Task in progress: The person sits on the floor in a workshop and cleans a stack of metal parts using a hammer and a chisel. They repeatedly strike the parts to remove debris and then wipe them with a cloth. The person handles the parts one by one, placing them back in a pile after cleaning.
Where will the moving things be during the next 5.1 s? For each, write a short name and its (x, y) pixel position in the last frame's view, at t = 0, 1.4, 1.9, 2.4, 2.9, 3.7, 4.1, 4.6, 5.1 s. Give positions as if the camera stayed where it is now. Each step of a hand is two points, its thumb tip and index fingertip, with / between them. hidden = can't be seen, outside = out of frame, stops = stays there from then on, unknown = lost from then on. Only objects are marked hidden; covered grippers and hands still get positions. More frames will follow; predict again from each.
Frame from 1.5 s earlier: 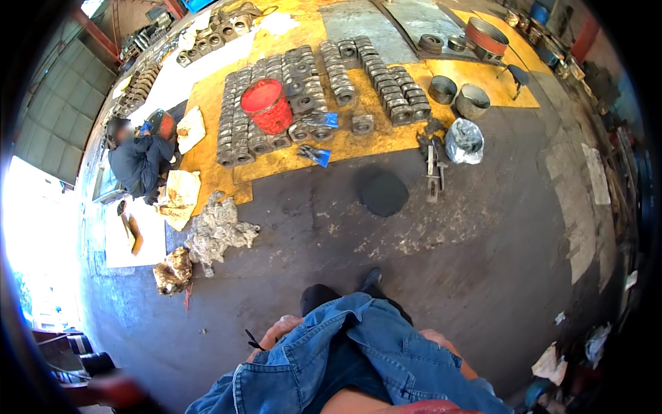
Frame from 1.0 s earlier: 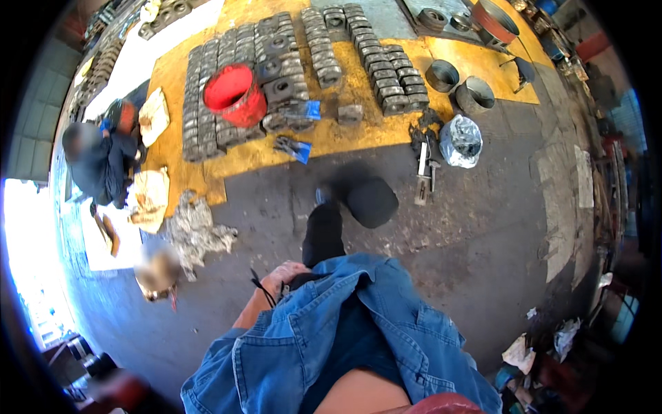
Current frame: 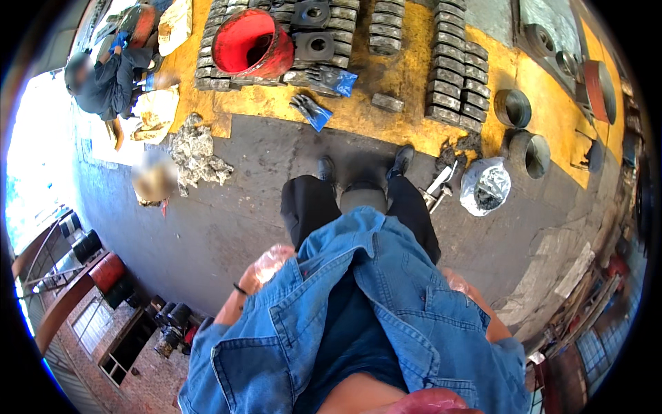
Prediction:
blue and black rubber glove: (331, 80) (333, 70) (366, 106) (377, 139) (377, 138) (374, 142) (370, 137) (371, 139) (369, 143)
left hand: (293, 276)/(292, 274) (331, 67)/(336, 70) (347, 101)/(353, 106) (365, 129)/(369, 134) (364, 130)/(370, 135) (364, 141)/(370, 151) (362, 137)/(348, 135) (361, 134)/(355, 129) (370, 130)/(368, 126)
right hand: (433, 280)/(433, 284) (376, 148)/(383, 149) (383, 126)/(388, 129) (390, 134)/(395, 133) (391, 137)/(390, 136) (385, 139)/(384, 137) (385, 142)/(384, 140) stops

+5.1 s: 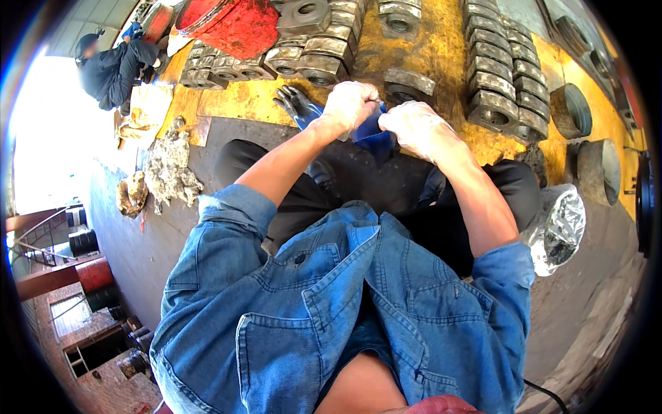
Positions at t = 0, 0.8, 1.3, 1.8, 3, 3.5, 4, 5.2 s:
blue and black rubber glove: (372, 130) (378, 127) (381, 126) (398, 136) (453, 96) (443, 104) (447, 108) (443, 115)
left hand: (374, 108)/(371, 102) (367, 124)/(358, 131) (379, 116)/(368, 123) (396, 120)/(384, 125) (457, 132)/(437, 103) unknown
right hand: (402, 132)/(395, 129) (407, 123)/(402, 122) (394, 119)/(388, 118) (398, 140)/(397, 135) (443, 48)/(427, 42) (425, 58)/(411, 48) (426, 62)/(412, 54) (414, 73)/(403, 67)

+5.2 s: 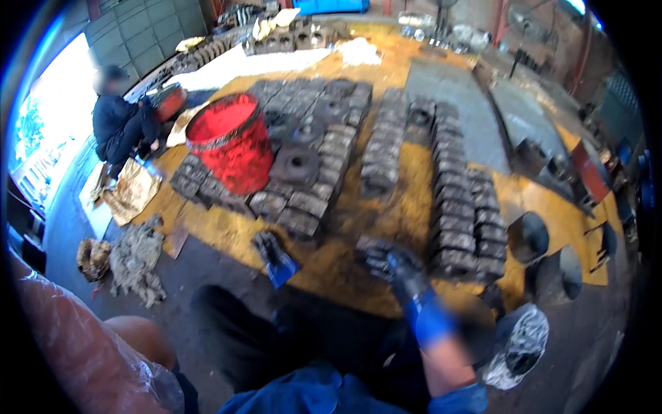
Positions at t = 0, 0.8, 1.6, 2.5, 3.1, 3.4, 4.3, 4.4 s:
blue and black rubber glove: (409, 287) (400, 293) (395, 300) (390, 307) (377, 304) (397, 301) (416, 284) (414, 283)
blue and black rubber glove: (275, 258) (275, 258) (277, 261) (274, 255) (339, 253) (384, 248) (381, 229) (378, 231)
left hand: (340, 392)/(350, 369) (266, 255)/(263, 252) (271, 289)/(271, 288) (269, 258)/(266, 260) (332, 229)/(323, 235) (379, 224)/(366, 231) (309, 250)/(314, 251) (322, 259)/(323, 254)
right hand: (388, 252)/(379, 243) (374, 256)/(367, 251) (368, 280)/(368, 269) (359, 281)/(362, 273) (369, 269)/(345, 278) (389, 247)/(356, 252) (421, 229)/(404, 215) (417, 230)/(403, 218)

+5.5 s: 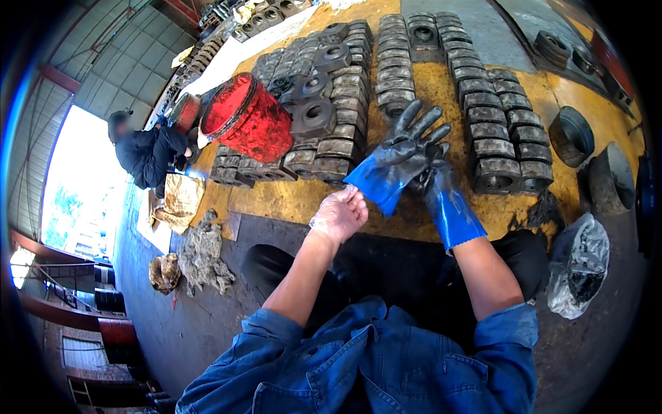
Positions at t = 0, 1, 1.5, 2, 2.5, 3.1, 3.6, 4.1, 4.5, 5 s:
blue and black rubber glove: (448, 204) (443, 205) (466, 204) (479, 202) (447, 200) (479, 184) (550, 300) (497, 334) (499, 322) hidden
blue and black rubber glove: (397, 160) (379, 162) (403, 164) (375, 185) (371, 208) (360, 181) (287, 146) (304, 163) (314, 180) (346, 192)
left hand: (351, 187)/(354, 189) (334, 201)/(347, 179) (380, 185)/(394, 156) (363, 178)/(388, 136) (385, 168)/(407, 162) (382, 106)/(406, 119) (299, 107)/(316, 90) (326, 122)/(331, 108) (333, 139)/(341, 130) (358, 157)/(369, 149)
right hand: (430, 147)/(420, 142) (422, 150)/(410, 139) (447, 156)/(432, 149) (451, 146)/(437, 134) (402, 164)/(392, 161) (486, 122)/(459, 102) (555, 254)/(545, 249) (498, 306)/(486, 311) (500, 295)/(491, 300) (497, 295)/(494, 299)

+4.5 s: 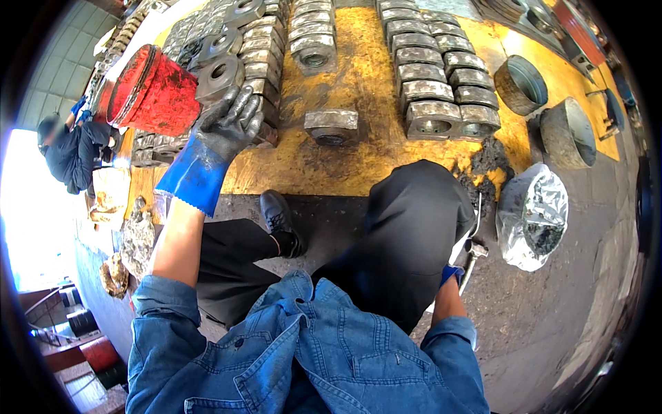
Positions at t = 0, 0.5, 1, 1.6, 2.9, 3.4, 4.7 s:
blue and black rubber glove: (451, 275) hidden hidden (443, 286) (578, 206) (406, 156) (358, 127)
blue and black rubber glove: (210, 150) (250, 156) (253, 161) (206, 153) (174, 182) (166, 166) (231, 144)
T-handled metal chisel tool: hidden hidden hidden (442, 263) (556, 88) (358, 142) hidden
left hand: (225, 99)/(236, 87) (259, 114)/(272, 104) (270, 116)/(287, 106) (220, 109)/(230, 95) (163, 135)/(170, 141) (156, 156)/(164, 149) (243, 100)/(260, 92)
right hand: (449, 247)/(439, 252) (446, 247)/(443, 251) (441, 248)/(442, 250) (449, 266)/(458, 262) (577, 123)/(556, 115) (370, 143)/(367, 139) (331, 135)/(335, 131)

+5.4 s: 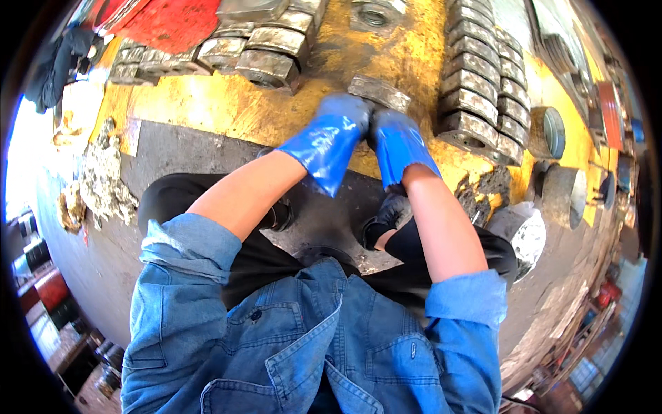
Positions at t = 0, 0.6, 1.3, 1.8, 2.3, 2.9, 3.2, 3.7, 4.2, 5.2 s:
blue and black rubber glove: (399, 147) (403, 102) (437, 287) (451, 298) (555, 301) (401, 231) (393, 220) (392, 233) (389, 227) (388, 220)
blue and black rubber glove: (331, 140) (308, 117) (306, 128) (330, 119) (341, 122) (327, 133) (327, 135) (319, 146) stops
T-handled metal chisel tool: hidden (362, 106) (361, 131) (376, 119) (387, 125) (380, 129) (381, 130) (373, 140) stops
steel hammer: hidden hidden (448, 266) (449, 280) (580, 232) (391, 171) (381, 163) (382, 175) (374, 170) (375, 165)
left hand: (361, 123)/(365, 111) (345, 102)/(341, 95) (342, 126)/(349, 115) (357, 119)/(360, 112) (363, 123)/(362, 120) (354, 128)/(360, 121) (356, 133)/(363, 124) (360, 142)/(363, 131) stops
right hand: (374, 127)/(377, 124) (393, 102)/(392, 92) (425, 281)/(436, 277) (448, 280)/(447, 282) (560, 251)/(559, 253) (376, 184)/(383, 182) (368, 180)/(377, 175) (367, 186)/(375, 179) (363, 187)/(373, 183) (368, 181)/(376, 179)

